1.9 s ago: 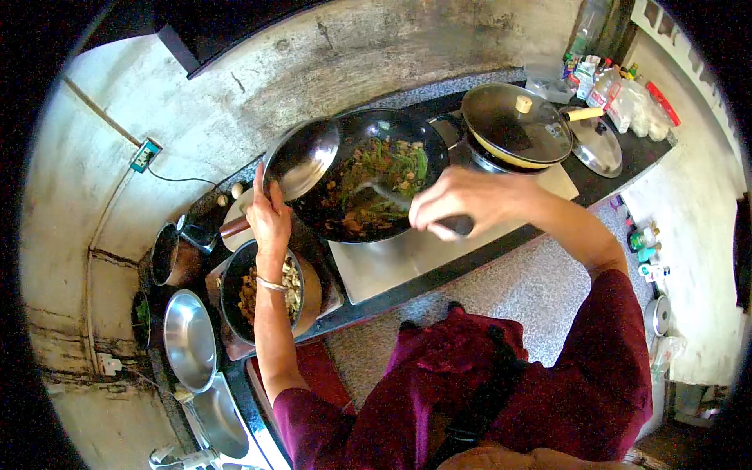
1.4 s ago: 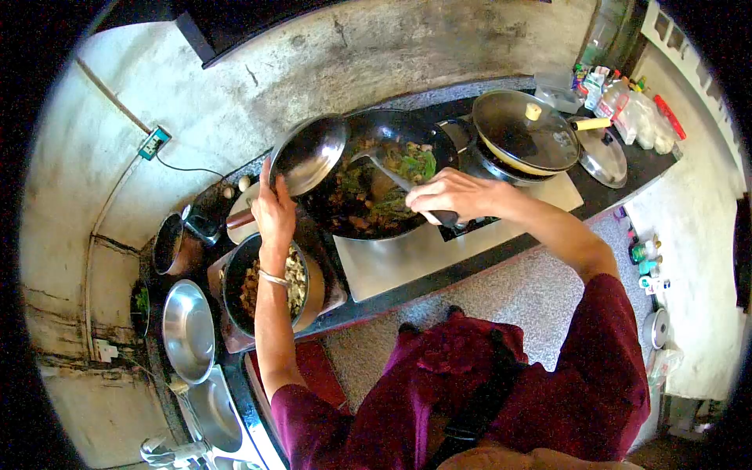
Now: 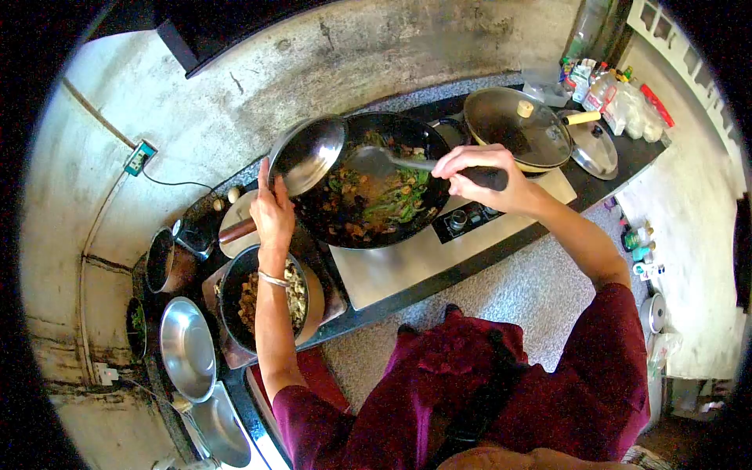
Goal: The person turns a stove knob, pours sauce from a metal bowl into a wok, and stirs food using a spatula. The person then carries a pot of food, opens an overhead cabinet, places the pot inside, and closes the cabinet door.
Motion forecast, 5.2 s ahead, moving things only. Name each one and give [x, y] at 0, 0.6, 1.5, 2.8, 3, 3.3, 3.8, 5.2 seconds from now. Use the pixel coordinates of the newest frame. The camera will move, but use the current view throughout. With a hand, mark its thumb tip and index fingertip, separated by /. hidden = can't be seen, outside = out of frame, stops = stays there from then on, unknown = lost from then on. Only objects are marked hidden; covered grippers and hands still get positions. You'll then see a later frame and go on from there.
small metal bowl: [308, 156] [318, 152] [317, 162] [318, 165] [327, 167] [302, 185] [334, 310] [588, 218]
metal spatula with black handle: [425, 166] [418, 202] [437, 232] [429, 201] [429, 203] [441, 198] [447, 215] [429, 210]
left hand: [280, 179]/[266, 161] [288, 172]/[276, 152] [284, 183]/[272, 161] [299, 195]/[276, 180] [312, 196]/[289, 183] [303, 220]/[310, 224] [346, 345]/[347, 336] [583, 228]/[581, 237]
right hand: [455, 183]/[449, 179] [450, 245]/[439, 233] [492, 291]/[480, 273] [482, 233]/[478, 228] [479, 230]/[475, 226] [494, 230]/[491, 226] [504, 253]/[496, 248] [618, 217]/[613, 218]

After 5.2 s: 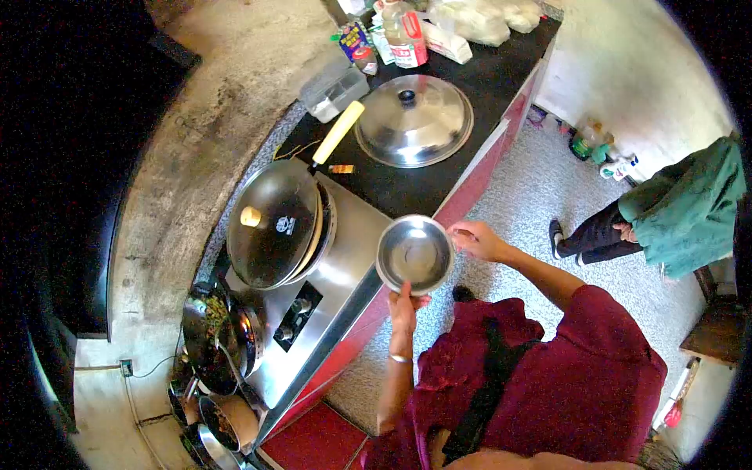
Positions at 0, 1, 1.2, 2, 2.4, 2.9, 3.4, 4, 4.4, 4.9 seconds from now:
small metal bowl: [415, 255] [395, 190] stops
tan pot of food with dark interior: [228, 421] [228, 421] [228, 421] [228, 421] [228, 421] [228, 421] [225, 420] [228, 417] [229, 423] [274, 443]
left hand: [405, 279]/[415, 283] [435, 290]/[431, 282] [416, 325]/[415, 320] [400, 450]/[395, 445] outside outside/[254, 466] [225, 451]/[226, 447] [220, 439]/[221, 442] [221, 446]/[219, 447] [256, 463]/[248, 457]
right hand: [453, 236]/[450, 238] [453, 266]/[448, 265] [431, 303]/[426, 305] [418, 432]/[412, 431] [368, 450]/[367, 449] [240, 431]/[236, 413] [229, 425]/[224, 404] [228, 424]/[225, 411] [232, 429]/[228, 416] [292, 463]/[288, 453]

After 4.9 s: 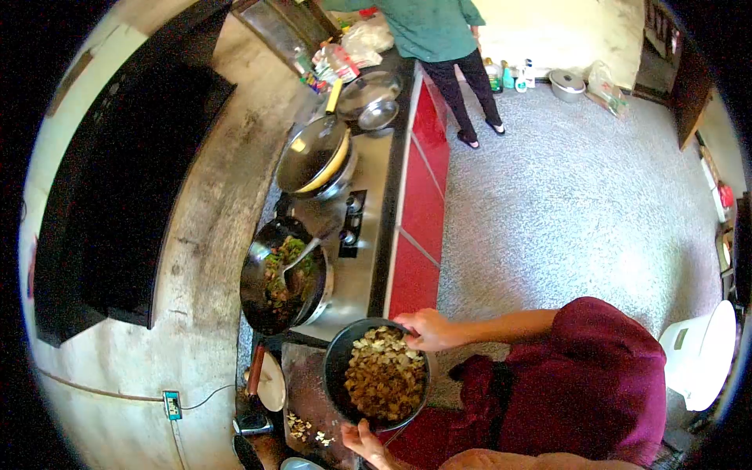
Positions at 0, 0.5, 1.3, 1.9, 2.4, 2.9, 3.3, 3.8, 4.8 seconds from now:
tan pot of food with dark interior: [377, 374] [493, 269] [516, 147] [505, 120] [483, 109] [451, 110] [442, 93] [444, 78] [424, 86]
left hand: [362, 422]/[348, 423] [467, 310]/[458, 319] [490, 148]/[481, 153] [492, 107]/[487, 108] [471, 102]/[469, 102] [451, 133]/[445, 131] [431, 103]/[429, 102] [434, 78]/[432, 76] [411, 91]/[407, 93]
right hand: [407, 342]/[395, 326] [547, 239]/[538, 225] [555, 135]/[552, 127] [534, 110]/[529, 107] [506, 92]/[500, 91] [461, 74]/[446, 65] [457, 63]/[447, 59] [461, 55]/[453, 53] [443, 63]/[438, 60]

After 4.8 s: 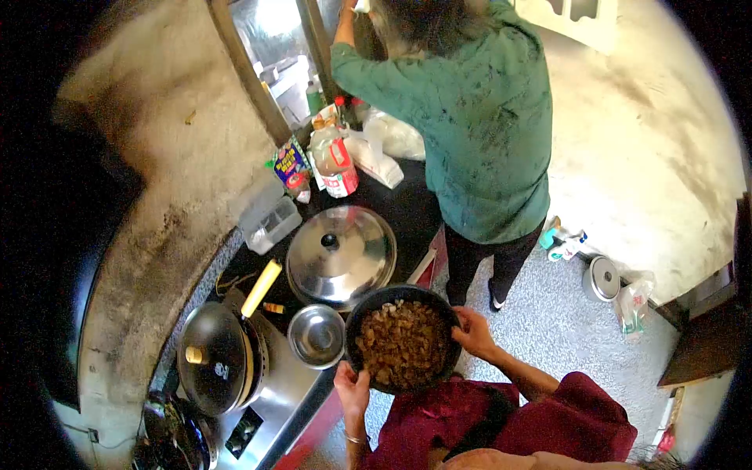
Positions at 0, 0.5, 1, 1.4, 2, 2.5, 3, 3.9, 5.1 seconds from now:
tan pot of food with dark interior: [402, 340] [401, 341] [395, 344] [399, 345] [391, 343] [397, 337] [417, 326] [424, 336] [427, 345]
left hand: [364, 371]/[352, 378] [357, 373]/[346, 378] [360, 374]/[349, 377] [439, 382]/[430, 377] [400, 381]/[400, 377] [408, 386]/[405, 368] [418, 379]/[424, 371] [419, 378]/[425, 373] [422, 386]/[427, 381]
right hand: [455, 330]/[454, 312] [449, 332]/[452, 312] [437, 338]/[437, 337] [430, 340]/[428, 332] [439, 343]/[434, 333] [469, 347]/[459, 336] [467, 365]/[461, 364] [465, 364]/[466, 362] [470, 374]/[470, 375]

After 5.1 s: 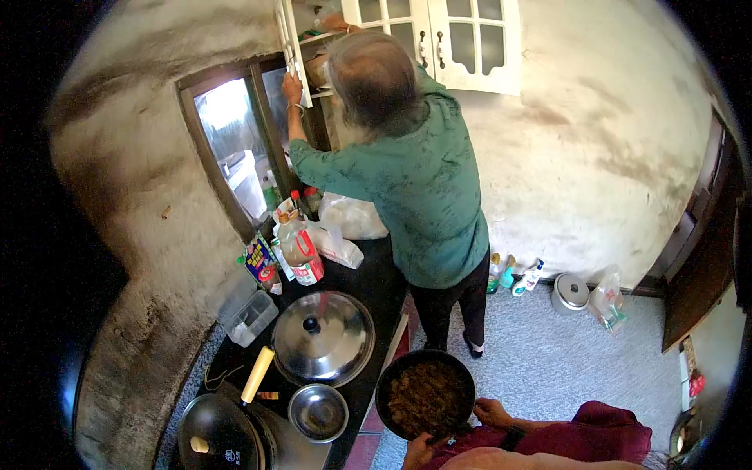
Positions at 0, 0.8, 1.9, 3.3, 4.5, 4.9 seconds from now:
tan pot of food with dark interior: [425, 396] [477, 381] [473, 373] [402, 333] [405, 247] [406, 241]
left hand: [433, 433]/[436, 428] [493, 422]/[490, 413] [478, 409]/[474, 402] [406, 376]/[407, 365] [404, 273]/[406, 274] [402, 266]/[404, 267]
right hand: [474, 407]/[475, 409] [519, 385]/[515, 385] [520, 355]/[515, 355] [486, 352]/[482, 347] [466, 214]/[465, 206] [458, 119]/[460, 107]

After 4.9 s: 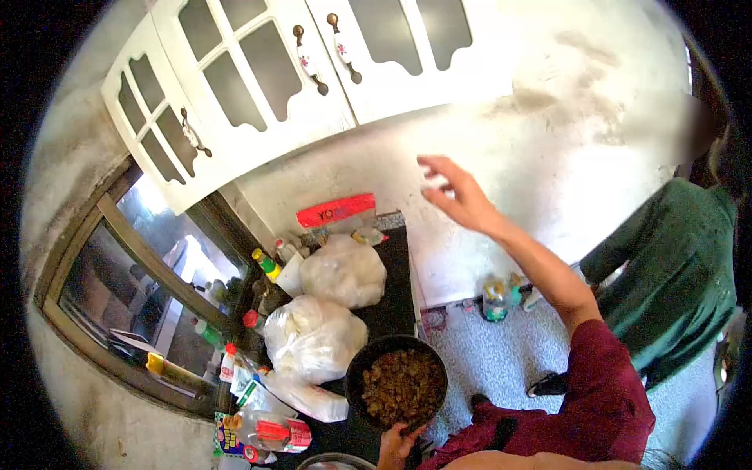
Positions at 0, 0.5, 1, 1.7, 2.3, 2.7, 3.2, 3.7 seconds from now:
tan pot of food with dark interior: [396, 383] [390, 372] [390, 369] [390, 371] [387, 372] [388, 342] [391, 190] [372, 56]
white cabinet door with glass panes: [411, 41] [410, 23] [436, 14] [562, 49] stops
left hand: [403, 424]/[407, 421] [404, 402]/[405, 397] [402, 391]/[404, 386] [408, 392]/[411, 389] [394, 415]/[399, 415] [388, 393]/[387, 391] [372, 303]/[344, 277] [317, 115]/[277, 90]
right hand: [427, 192]/[422, 162] [346, 70]/[346, 64] [463, 47]/[450, 32] [547, 212]/[538, 205] [441, 374]/[416, 354] [447, 350]/[439, 334] [475, 229]/[485, 189] [446, 91]/[468, 43]

